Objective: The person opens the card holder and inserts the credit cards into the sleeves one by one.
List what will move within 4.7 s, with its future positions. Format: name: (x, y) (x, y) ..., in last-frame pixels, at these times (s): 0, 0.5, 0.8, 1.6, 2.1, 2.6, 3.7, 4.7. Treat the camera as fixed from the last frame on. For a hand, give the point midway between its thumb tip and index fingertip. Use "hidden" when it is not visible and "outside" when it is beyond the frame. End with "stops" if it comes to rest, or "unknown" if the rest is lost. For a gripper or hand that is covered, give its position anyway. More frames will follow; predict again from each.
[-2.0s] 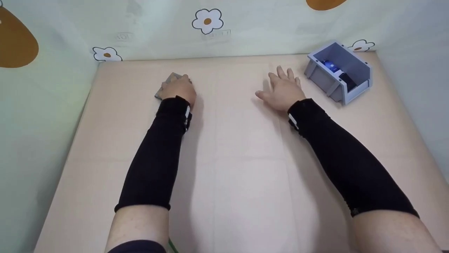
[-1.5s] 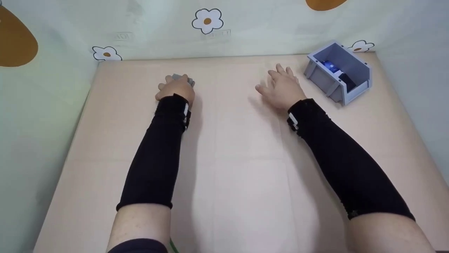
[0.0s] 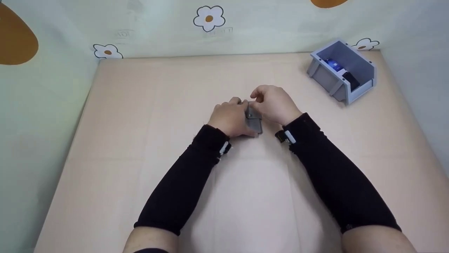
gray card holder: (249, 119) (250, 120) (251, 120) (251, 122) (251, 122) (251, 118) (243, 120) (238, 120)
left hand: (250, 120) (251, 121) (251, 123) (252, 123) (252, 123) (252, 121) (223, 114) (241, 125)
right hand: (248, 103) (244, 118) (245, 118) (249, 117) (247, 117) (258, 116) (264, 120) (268, 121)

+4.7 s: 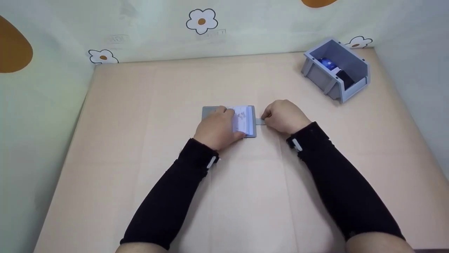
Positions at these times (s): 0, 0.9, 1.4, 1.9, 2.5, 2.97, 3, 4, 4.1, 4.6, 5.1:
gray plastic storage bin: (336, 70) (336, 70) (336, 70) (336, 70) (336, 70) (336, 70) (336, 70) (334, 71) (333, 72) (324, 80) (319, 81)
left hand: (236, 126) (247, 130) (244, 129) (242, 125) (218, 117) (212, 121) (212, 121) (215, 123) stops
right hand: (263, 122) (255, 118) (252, 123) (251, 123) (253, 125) (255, 120) (255, 119) (315, 81) (313, 82) (300, 83) (315, 76)

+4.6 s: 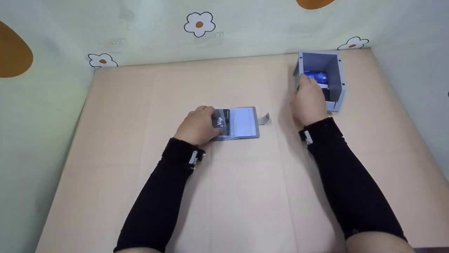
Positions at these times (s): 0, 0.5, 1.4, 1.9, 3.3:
black credit card: (326, 94) (326, 94) (304, 90) (303, 91) (315, 76)
right hand: (298, 83) (312, 77) (308, 94) (306, 93) (315, 67)

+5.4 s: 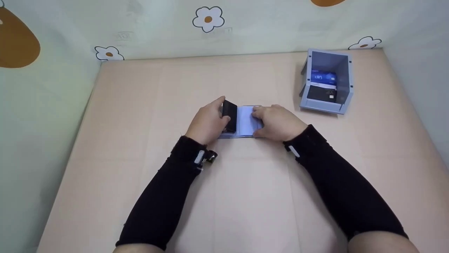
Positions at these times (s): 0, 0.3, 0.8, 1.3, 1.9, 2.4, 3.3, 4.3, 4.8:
black credit card: (229, 117) (230, 117) (231, 118) (235, 119) (237, 119) (240, 120) (247, 120) stops
left hand: (224, 108) (225, 110) (226, 111) (228, 112) (229, 114) (232, 117) (242, 127) stops

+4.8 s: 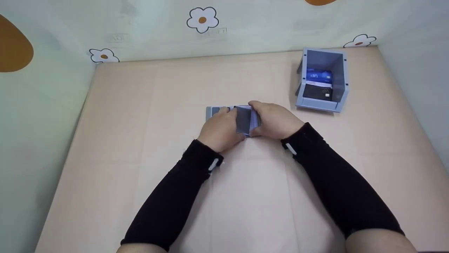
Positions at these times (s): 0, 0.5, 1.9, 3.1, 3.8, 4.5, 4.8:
black credit card: (243, 119) (242, 119) (226, 117) (223, 121) (226, 122) stops
black credit card: (318, 93) (318, 93) (318, 93) (318, 93) (318, 93) (309, 90) (309, 90)
left hand: (239, 126) (237, 127) (220, 109) (213, 118) (217, 121) stops
right hand: (247, 121) (246, 119) (246, 122) (246, 122) (310, 79) (312, 93) (311, 93)

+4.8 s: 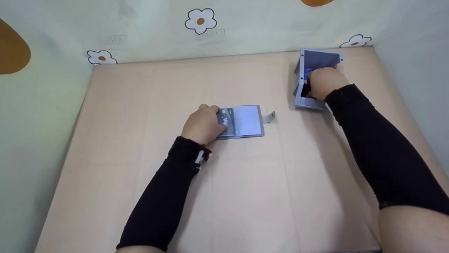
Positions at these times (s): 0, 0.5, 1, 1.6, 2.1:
black credit card: (307, 89) (307, 89) (308, 89) (315, 84) (297, 74)
right hand: (309, 93) (308, 93) (309, 89) (315, 79) (300, 64)

